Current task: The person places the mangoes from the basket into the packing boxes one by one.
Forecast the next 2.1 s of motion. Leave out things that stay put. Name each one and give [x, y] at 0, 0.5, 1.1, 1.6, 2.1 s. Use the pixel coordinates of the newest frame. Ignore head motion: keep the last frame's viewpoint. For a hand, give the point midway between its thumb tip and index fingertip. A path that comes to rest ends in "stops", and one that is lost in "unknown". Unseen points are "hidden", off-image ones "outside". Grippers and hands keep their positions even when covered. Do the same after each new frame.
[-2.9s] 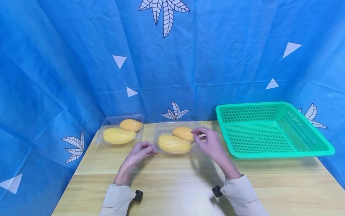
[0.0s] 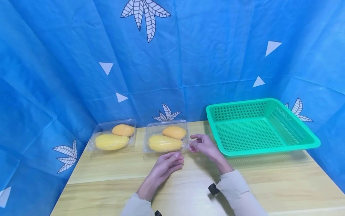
left hand: [177, 155] [182, 152] [185, 149] stops

